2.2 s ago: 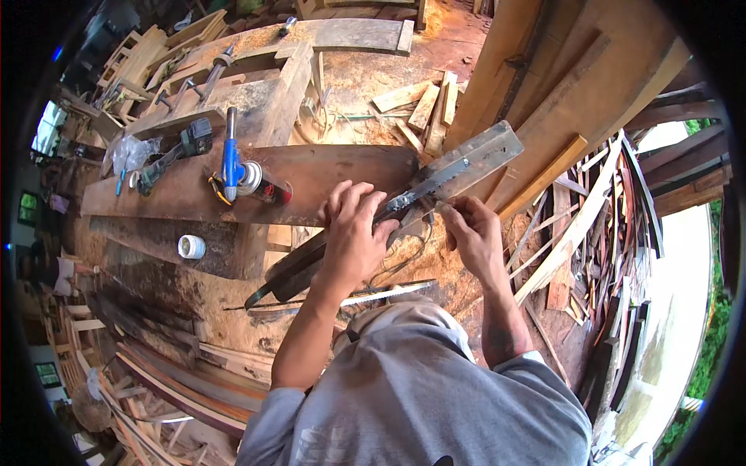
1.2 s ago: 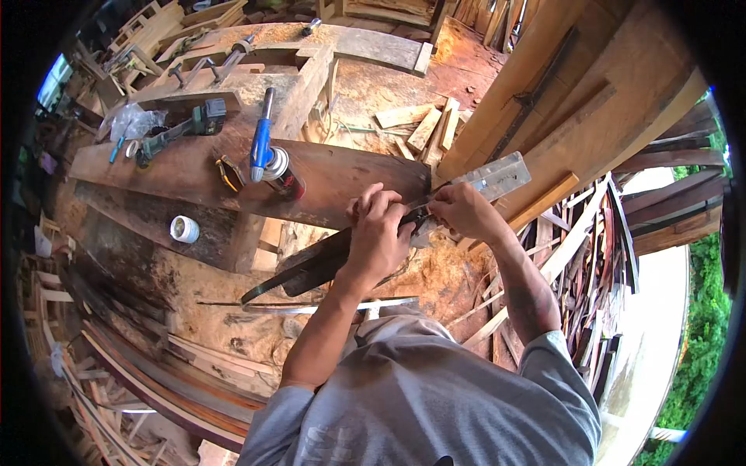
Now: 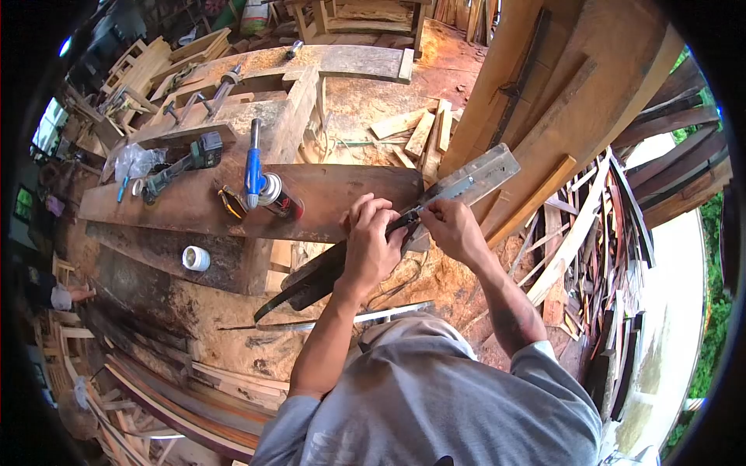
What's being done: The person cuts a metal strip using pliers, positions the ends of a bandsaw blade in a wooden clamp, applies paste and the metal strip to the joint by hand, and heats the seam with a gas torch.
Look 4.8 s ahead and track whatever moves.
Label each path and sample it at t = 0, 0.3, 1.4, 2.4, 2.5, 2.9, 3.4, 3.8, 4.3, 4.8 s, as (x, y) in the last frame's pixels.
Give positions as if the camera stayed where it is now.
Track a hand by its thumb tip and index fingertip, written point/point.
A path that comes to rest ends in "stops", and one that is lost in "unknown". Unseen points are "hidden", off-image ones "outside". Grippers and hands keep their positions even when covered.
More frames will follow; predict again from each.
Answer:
long dark bandsaw blade: (324, 266) (321, 269) (315, 273) (350, 250) (351, 249) (350, 251) (338, 259) (332, 263) (333, 264) (339, 260)
left hand: (401, 228)/(396, 216) (403, 229)/(396, 217) (400, 199)/(396, 189) (394, 211)/(411, 198) (396, 211)/(411, 197) (403, 216)/(410, 195) (409, 232)/(401, 201) (401, 230)/(396, 214) stops
right hand: (424, 208)/(429, 212) (429, 198)/(434, 202) (432, 210)/(437, 217) (419, 202)/(427, 212) (419, 205)/(427, 210) (437, 219)/(432, 226) (434, 244)/(443, 219) (424, 221)/(408, 201) (421, 223)/(406, 205) (430, 219)/(410, 188)

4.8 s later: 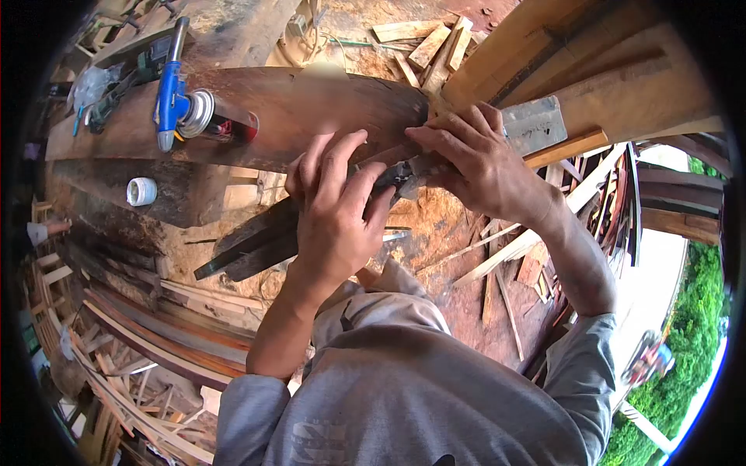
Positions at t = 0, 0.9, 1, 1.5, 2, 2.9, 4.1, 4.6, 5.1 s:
long dark bandsaw blade: (286, 227) (301, 216) (302, 218) (312, 214) (307, 212) (299, 223) (273, 231) (248, 240) (224, 263)
left hand: (384, 189)/(380, 166) (396, 185)/(397, 166) (397, 184)/(398, 167) (406, 181)/(404, 152) (404, 181)/(403, 160) (399, 184)/(400, 160) (419, 184)/(404, 170) (362, 183)/(345, 178) (301, 218)/(296, 200)
right hand: (432, 177)/(411, 128) (430, 170)/(425, 148) (430, 171)/(425, 149) (428, 179)/(424, 152) (477, 182)/(505, 127) (473, 174)/(510, 132) (481, 173)/(511, 134) (472, 180)/(511, 143) (480, 170)/(507, 133)

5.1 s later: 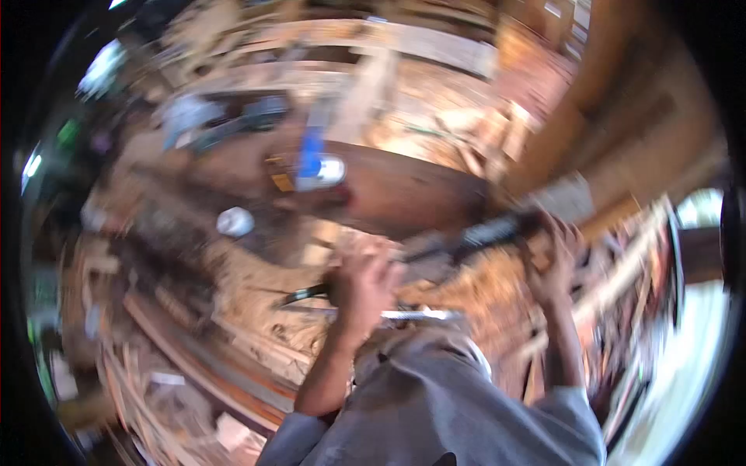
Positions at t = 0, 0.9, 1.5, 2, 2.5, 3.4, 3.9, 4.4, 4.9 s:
long dark bandsaw blade: (326, 288) (396, 268) (401, 265) (403, 264) (401, 267) (402, 266) (405, 262) (406, 260) (357, 275)
left hand: (396, 265)/(394, 251) (471, 249)/(469, 230) (473, 247)/(472, 228) (471, 246)/(470, 230) (472, 244)/(471, 228) (476, 246)/(474, 230) (475, 244)/(474, 228) (469, 245)/(473, 229) (456, 235)/(457, 232)
right hand: (527, 240)/(546, 210) (529, 241)/(551, 211) (529, 242)/(551, 210) (551, 230)/(569, 196) (543, 225)/(559, 192) (543, 219)/(560, 188) (542, 221)/(555, 192) (531, 221)/(554, 190) (533, 221)/(558, 192)

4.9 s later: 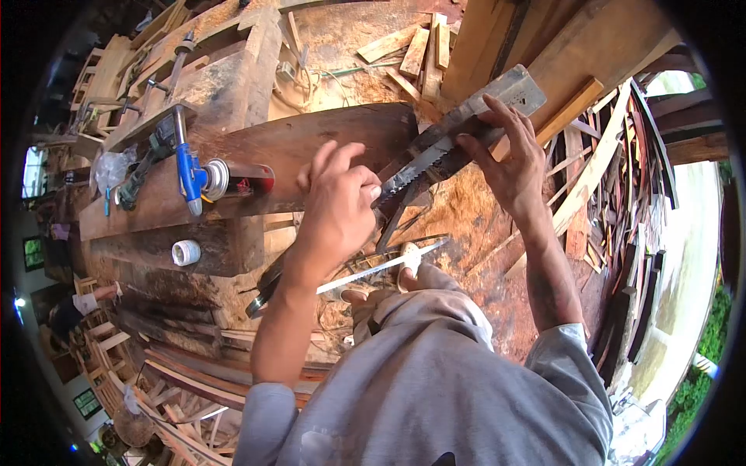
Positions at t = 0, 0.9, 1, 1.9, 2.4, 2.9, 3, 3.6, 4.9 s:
long dark bandsaw blade: (280, 280) (314, 220) (315, 220) (351, 213) (345, 211) (347, 215) (349, 215) (299, 261) (298, 225)
left hand: (374, 188)/(375, 184) (384, 186)/(384, 172) (391, 192)/(390, 185) (382, 202)/(385, 179) (381, 201)/(383, 178) (384, 201)/(386, 184) (384, 200)/(388, 181) (388, 203)/(377, 194) (401, 135)/(391, 135)
right hand: (466, 137)/(487, 93) (469, 136)/(491, 92) (469, 137)/(490, 92) (395, 242)/(399, 196) (413, 235)/(402, 187) (412, 233)/(402, 187) (414, 230)/(404, 186) (419, 202)/(408, 186) (418, 198)/(406, 217)

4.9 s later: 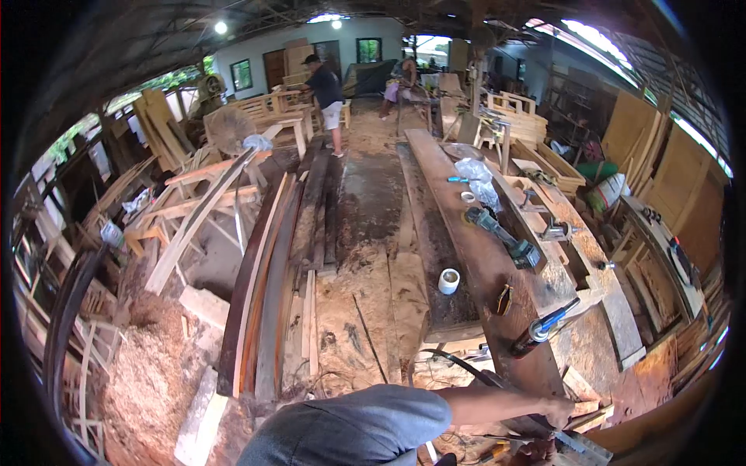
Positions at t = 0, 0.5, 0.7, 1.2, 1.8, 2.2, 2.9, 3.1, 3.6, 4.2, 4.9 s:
long dark bandsaw blade: (490, 380) (500, 392) stops
left hand: (555, 424)/(552, 419) (558, 436)/(576, 403) (475, 445)/(480, 410) (392, 444)/(384, 447) (382, 440)/(383, 435) (369, 457)/(362, 456) (542, 437)/(540, 437) (544, 436)/(543, 437) (547, 428)/(546, 428) (547, 426)/(547, 428) (541, 447)/(540, 443)

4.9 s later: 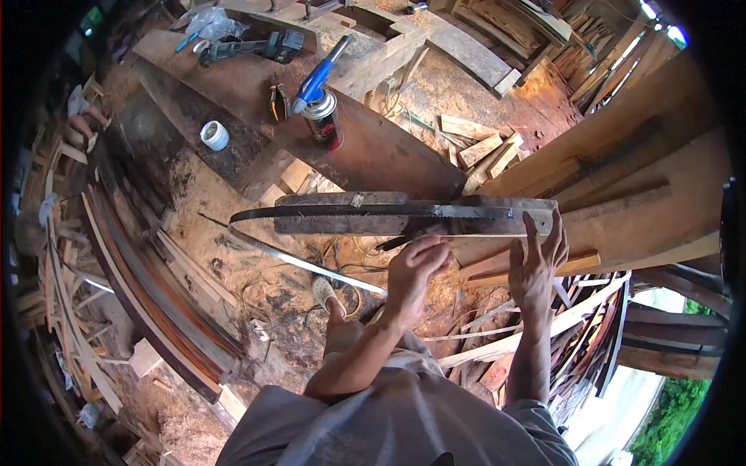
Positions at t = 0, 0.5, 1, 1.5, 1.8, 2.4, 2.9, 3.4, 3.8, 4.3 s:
yellow and black pliers: (279, 101) (279, 101) (279, 101) (279, 101) (279, 101) (240, 96) (527, 267) (548, 250) (529, 249) (531, 247)
left hand: (438, 244)/(437, 235) (417, 305)/(410, 282) (489, 251)/(496, 221) (455, 293)/(471, 256) (195, 274)/(214, 257) (209, 272)/(215, 253) (481, 262)/(503, 233) (472, 255)/(496, 225) (470, 255)/(496, 221) (475, 244)/(498, 218)
right hand: (516, 239)/(527, 210) (509, 234)/(530, 207) (570, 218)/(606, 202) (479, 204)/(484, 141) (248, 84)/(256, 48) (256, 108)/(247, 86) (514, 283)/(544, 266) (532, 262)/(559, 248) (529, 265)/(559, 237) (530, 266)/(562, 235)

